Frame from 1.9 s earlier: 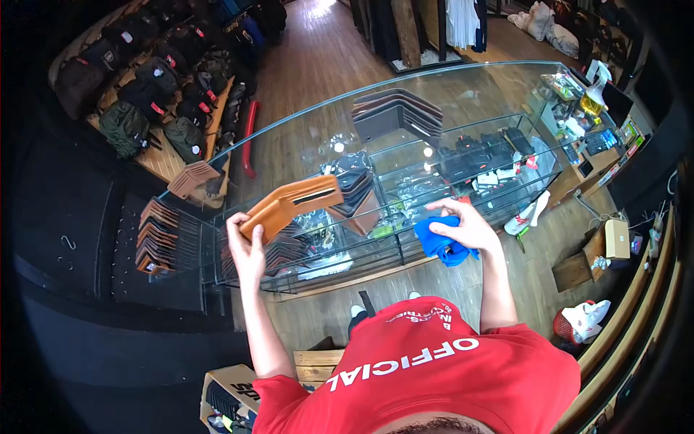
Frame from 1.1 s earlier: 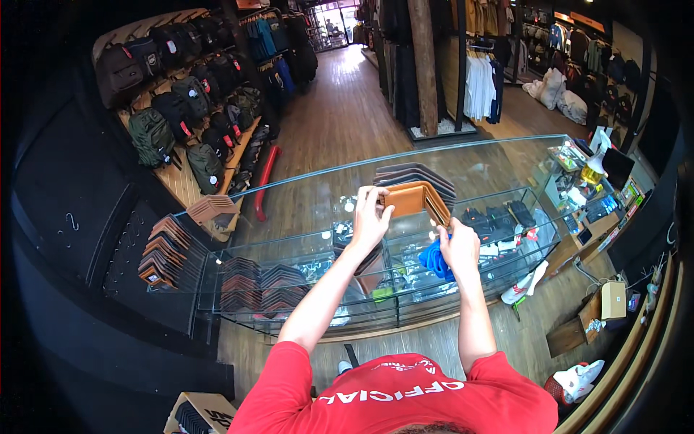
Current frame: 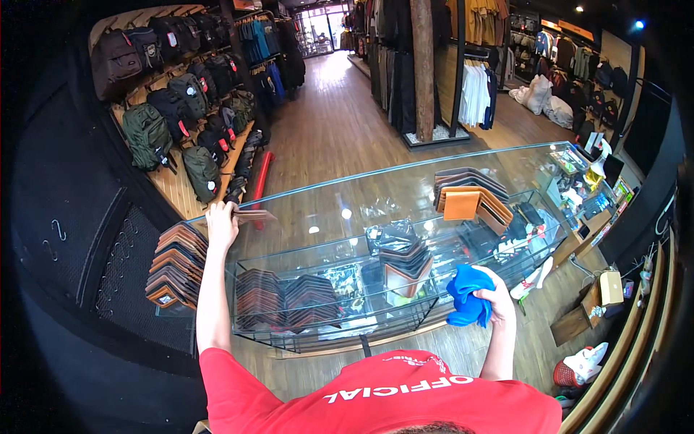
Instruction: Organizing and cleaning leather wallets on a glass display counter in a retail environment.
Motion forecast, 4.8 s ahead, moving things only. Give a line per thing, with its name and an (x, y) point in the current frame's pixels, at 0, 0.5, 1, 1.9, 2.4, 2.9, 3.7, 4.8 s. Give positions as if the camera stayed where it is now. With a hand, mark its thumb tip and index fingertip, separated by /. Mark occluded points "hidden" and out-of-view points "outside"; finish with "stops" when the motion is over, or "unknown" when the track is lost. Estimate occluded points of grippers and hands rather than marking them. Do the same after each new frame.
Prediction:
blue cleaning cloth: (470, 296) (463, 278) (469, 259) (345, 257) (337, 254) (358, 239) (334, 250) (355, 239)
navy wallet with tan interior: (249, 215) (300, 234) (340, 264) (342, 276) (341, 276) (360, 272) hidden (358, 266)
left hand: (234, 220)/(234, 209) (292, 235)/(287, 213) (318, 259)/(332, 251) (343, 276)/(332, 268) (342, 274)/(332, 270) (354, 276)/(341, 272) (369, 280)/(335, 262) (363, 286)/(334, 256)
right hand: (476, 296)/(471, 268) (483, 259)/(468, 255) (505, 245)/(477, 238) (356, 250)/(346, 233) (352, 254)/(344, 236) (371, 254)/(372, 233) (353, 267)/(348, 255) (362, 248)/(358, 232)

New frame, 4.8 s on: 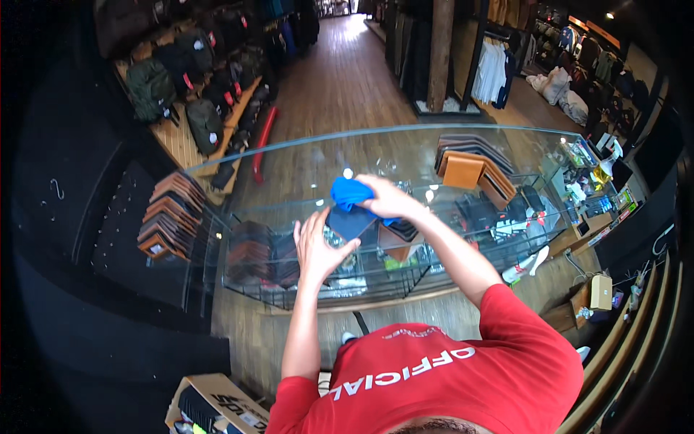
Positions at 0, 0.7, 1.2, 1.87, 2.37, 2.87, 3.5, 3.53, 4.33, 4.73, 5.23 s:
blue cleaning cloth: (350, 194) (358, 189) (341, 211) (308, 243) (294, 247) (297, 267) (336, 224) (362, 218) (541, 177) stops
navy wallet with tan interior: (350, 221) (356, 222) (337, 211) (310, 195) (301, 199) (272, 220) (288, 243) (287, 243) (429, 207) (497, 107) (474, 135)
left hand: (354, 244)/(327, 210) (378, 229)/(337, 187) (308, 231)/(327, 197) (260, 232)/(300, 188) (274, 233)/(298, 194) (227, 233)/(251, 203) (247, 247)/(288, 216) (248, 248)/(286, 217) (417, 213)/(407, 212) (469, 167)/(438, 111) (451, 174)/(444, 148)
right hand: (357, 204)/(354, 187) (370, 210)/(366, 184) (359, 227)/(351, 204) (330, 260)/(313, 241) (311, 267)/(294, 238) (310, 280)/(297, 260) (346, 238)/(340, 216) (378, 228)/(376, 206) (529, 189)/(522, 152) (522, 111)/(515, 98) (494, 150)/(485, 133)

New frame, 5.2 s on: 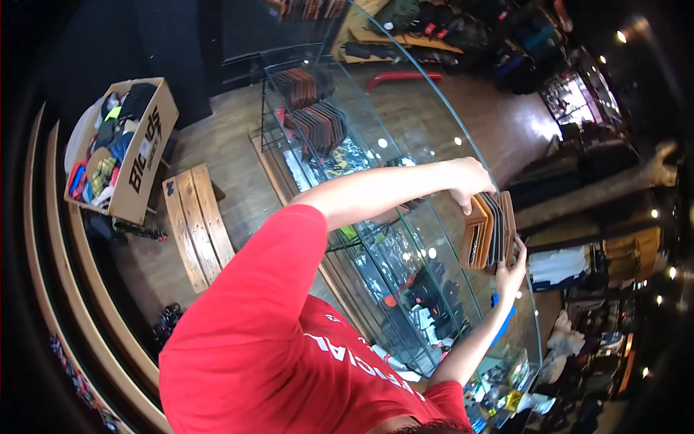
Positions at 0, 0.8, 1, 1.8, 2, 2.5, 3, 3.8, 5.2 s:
orange-tan leather wallet: (476, 228) (193, 213) (211, 215) (223, 162) (234, 178) (273, 159) (288, 145) (296, 146) (301, 132)
navy wallet with tan interior: (507, 228) (263, 194) (324, 206) (352, 125) (358, 133) (357, 148) stops
stack of dark leather wallets: (493, 227) (200, 200) (219, 204) (235, 154) (246, 170) (282, 154) (295, 140) (305, 141) (312, 128)
left hand: (463, 211)/(484, 194) (188, 222)/(178, 209) (207, 221)/(200, 206) (210, 164)/(215, 146) (223, 178)/(230, 161) (266, 160)/(275, 147) (286, 151)/(279, 133) (295, 150)/(288, 129) (308, 132)/(293, 118)
right hand: (503, 256)/(516, 238) (290, 203)/(288, 180) (329, 224)/(335, 205) (354, 167)/(363, 138) (356, 167)/(365, 144) (269, 192)/(304, 162) (294, 171)/(309, 160) (296, 179)/(331, 160) (307, 163)/(343, 146)

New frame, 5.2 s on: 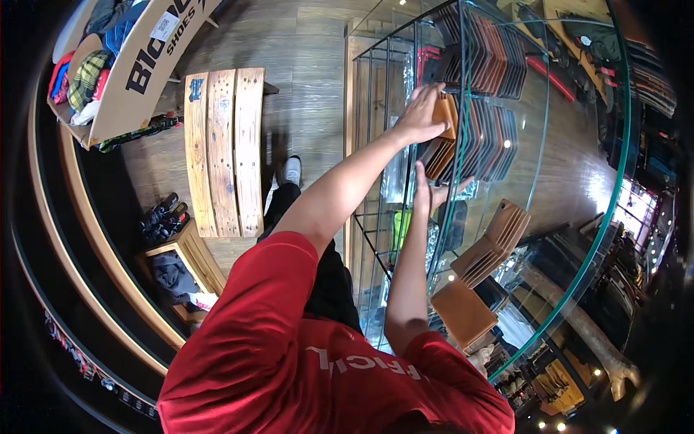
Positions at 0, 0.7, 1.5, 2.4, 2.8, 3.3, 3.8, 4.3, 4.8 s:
navy wallet with tan interior: (493, 243) (493, 243) (472, 223) (246, 261) (290, 227) (408, 248) (483, 206) (511, 178) (514, 168)
left hand: (449, 126)/(439, 85) (457, 123)/(437, 84) (328, 155)/(333, 136) (203, 201)/(230, 207) (287, 181)/(287, 172) (364, 205)/(363, 176) (421, 187)/(437, 133) (429, 189)/(443, 136) (423, 190)/(439, 136)
right hand: (418, 163)/(472, 176) (386, 203)/(403, 196) (478, 218)/(488, 206) (282, 239)/(276, 223) (310, 218)/(318, 184) (393, 254)/(413, 254) (474, 211)/(485, 219) (496, 192)/(501, 185) (504, 181)/(511, 169)

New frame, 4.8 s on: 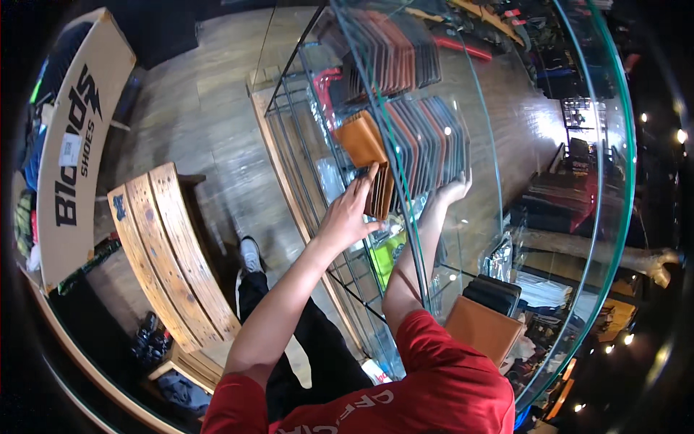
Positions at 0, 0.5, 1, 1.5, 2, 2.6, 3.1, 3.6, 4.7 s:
orange-tan leather wallet: (370, 155) (365, 159) (358, 165) hidden hidden hidden hidden hidden hidden
navy wallet with tan interior: (466, 154) (462, 144) (458, 126) (470, 130) (462, 118) (475, 129) (487, 142) stops
stack of dark leather wallets: (393, 152) (397, 154) (399, 159) (407, 155) (410, 153) (411, 152) (421, 154) stops
left hand: (381, 226)/(373, 163) (366, 228)/(359, 176) (353, 221)/(351, 162) (351, 225)/(349, 167) (360, 224)/(346, 167) (348, 224)/(337, 168) (332, 224)/(323, 173) (274, 156)/(268, 122) (391, 121)/(415, 102)
right hand: (462, 172)/(464, 156) (448, 174)/(454, 170) (445, 162)/(448, 154) (448, 163)/(458, 160) (442, 126)/(456, 122) (448, 142)/(465, 135) (443, 193)/(459, 195) (373, 281)/(396, 269) (432, 220)/(443, 221)

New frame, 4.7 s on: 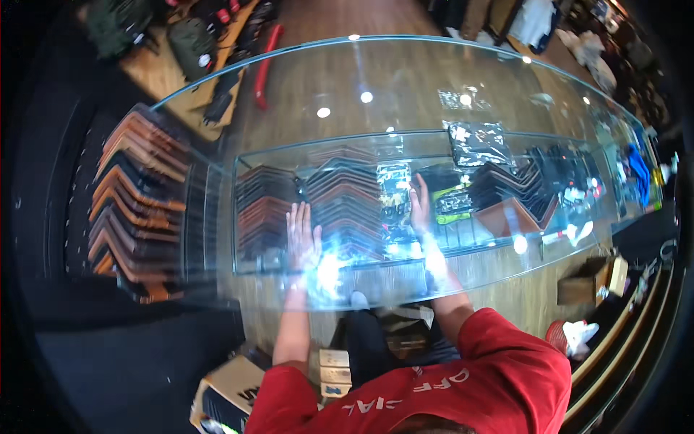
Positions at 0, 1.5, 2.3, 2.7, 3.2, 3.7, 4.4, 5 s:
navy wallet with tan interior: (345, 152) (334, 163) (337, 156) (345, 157) (337, 162) stops
left hand: (321, 228)/(308, 206) (319, 166)/(319, 162) (319, 167)/(322, 156) (320, 166)/(322, 156) (312, 165)/(317, 161) (318, 209)/(303, 191) (332, 267)/(318, 263) (332, 252)/(323, 248)
right hand: (412, 190)/(418, 175) (377, 169)/(370, 160) (371, 171)/(363, 166) (375, 163)/(377, 158) (366, 159)/(360, 154) (409, 203)/(405, 192) (384, 260)/(392, 246) (385, 255)/(394, 246)

